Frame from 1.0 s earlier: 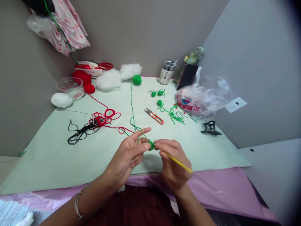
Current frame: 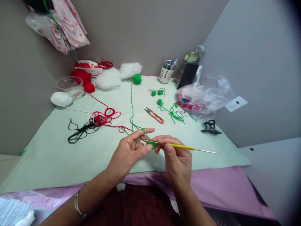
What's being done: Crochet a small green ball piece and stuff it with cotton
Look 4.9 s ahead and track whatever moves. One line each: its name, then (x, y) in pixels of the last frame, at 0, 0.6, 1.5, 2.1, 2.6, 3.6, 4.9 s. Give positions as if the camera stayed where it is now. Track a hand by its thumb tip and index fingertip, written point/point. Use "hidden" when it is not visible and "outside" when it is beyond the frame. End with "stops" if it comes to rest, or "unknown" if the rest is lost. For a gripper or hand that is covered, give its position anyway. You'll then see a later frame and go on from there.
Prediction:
yellow-handled crochet hook: (182, 147) (189, 147) (191, 143) (190, 144) (184, 144) (181, 152) (184, 137)
right hand: (165, 141)/(159, 141) (168, 141)/(161, 141) (172, 140)/(163, 141) (171, 141)/(163, 141) (167, 140)/(160, 140) (159, 145)/(153, 139) (172, 135)/(163, 138)

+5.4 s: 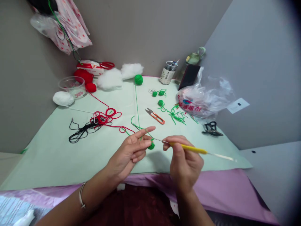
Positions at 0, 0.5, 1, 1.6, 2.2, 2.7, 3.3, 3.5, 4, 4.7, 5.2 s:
yellow-handled crochet hook: (192, 149) (183, 139) (188, 146) (189, 144) (185, 140) (192, 152) (186, 146) (186, 145) (195, 157) (186, 151) (181, 148)
right hand: (169, 142)/(162, 140) (171, 136)/(163, 138) (170, 141)/(162, 140) (174, 139)/(166, 140) (174, 137)/(166, 140) (169, 146)/(161, 146) (171, 141)/(161, 142) (171, 141)/(162, 140) (170, 149)/(161, 147) (162, 145)/(155, 141) (165, 141)/(158, 142)

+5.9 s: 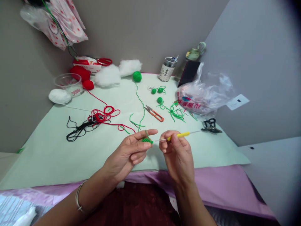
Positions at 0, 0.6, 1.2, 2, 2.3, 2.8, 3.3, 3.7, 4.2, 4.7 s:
yellow-handled crochet hook: (181, 135) (183, 137) (177, 143) (190, 141) (165, 175) (180, 154) (184, 143) (190, 144) (163, 174) (179, 157)
small green crochet piece in progress: (148, 141) (146, 141) (152, 144) (150, 143) (150, 145) (151, 142) (153, 143) (148, 143) (148, 145) (150, 142)
left hand: (154, 145)/(156, 132) (155, 146)/(158, 132) (159, 145)/(155, 126) (153, 141)/(153, 130) (158, 143)/(155, 128) (158, 142)/(155, 127) (154, 140)/(157, 132) (152, 142)/(153, 131) (154, 144)/(151, 127) (155, 141)/(152, 127)
right hand: (173, 134)/(166, 137) (174, 135)/(166, 139) (160, 141)/(156, 141) (172, 139)/(163, 140) (156, 151)/(150, 146) (158, 144)/(152, 141) (166, 138)/(160, 138) (170, 140)/(162, 140) (155, 150)/(148, 145) (157, 144)/(151, 141)

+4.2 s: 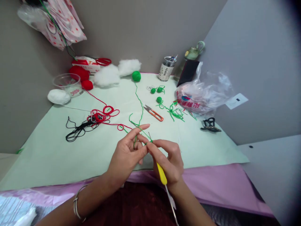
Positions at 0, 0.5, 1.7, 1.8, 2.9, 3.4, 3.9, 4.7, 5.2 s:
yellow-handled crochet hook: (162, 174) (178, 157) (165, 173) (183, 160) (185, 138) (178, 169) (164, 173) (188, 145) (182, 143)
right hand: (155, 150)/(147, 145) (156, 144)/(150, 141) (156, 149)/(149, 144) (163, 145)/(155, 142) (171, 137)/(162, 139) (161, 149)/(153, 144) (156, 149)/(149, 144) (166, 142)/(158, 141) (166, 139)/(158, 140)

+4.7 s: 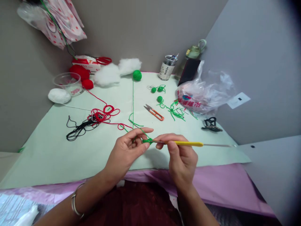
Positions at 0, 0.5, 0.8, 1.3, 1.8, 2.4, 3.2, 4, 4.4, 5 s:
yellow-handled crochet hook: (189, 144) (182, 141) (166, 170) (183, 139) (169, 171) (163, 168) (186, 148) (169, 166) (183, 144) (167, 169)
right hand: (167, 141)/(158, 140) (167, 138)/(158, 139) (157, 147)/(150, 141) (166, 136)/(158, 137) (156, 150)/(148, 145) (154, 148)/(148, 141) (162, 143)/(155, 141) (156, 147)/(150, 141) (164, 137)/(157, 136) (156, 148)/(150, 142)

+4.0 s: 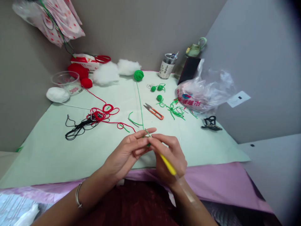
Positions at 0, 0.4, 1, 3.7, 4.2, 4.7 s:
yellow-handled crochet hook: (169, 166) (184, 143) (167, 168) hidden (193, 127) hidden
small green crochet piece in progress: (149, 144) (151, 140) hidden (230, 142) (147, 128) (95, 173)
right hand: (156, 146)/(150, 140) (164, 136)/(157, 135) (156, 147)/(150, 142) unknown

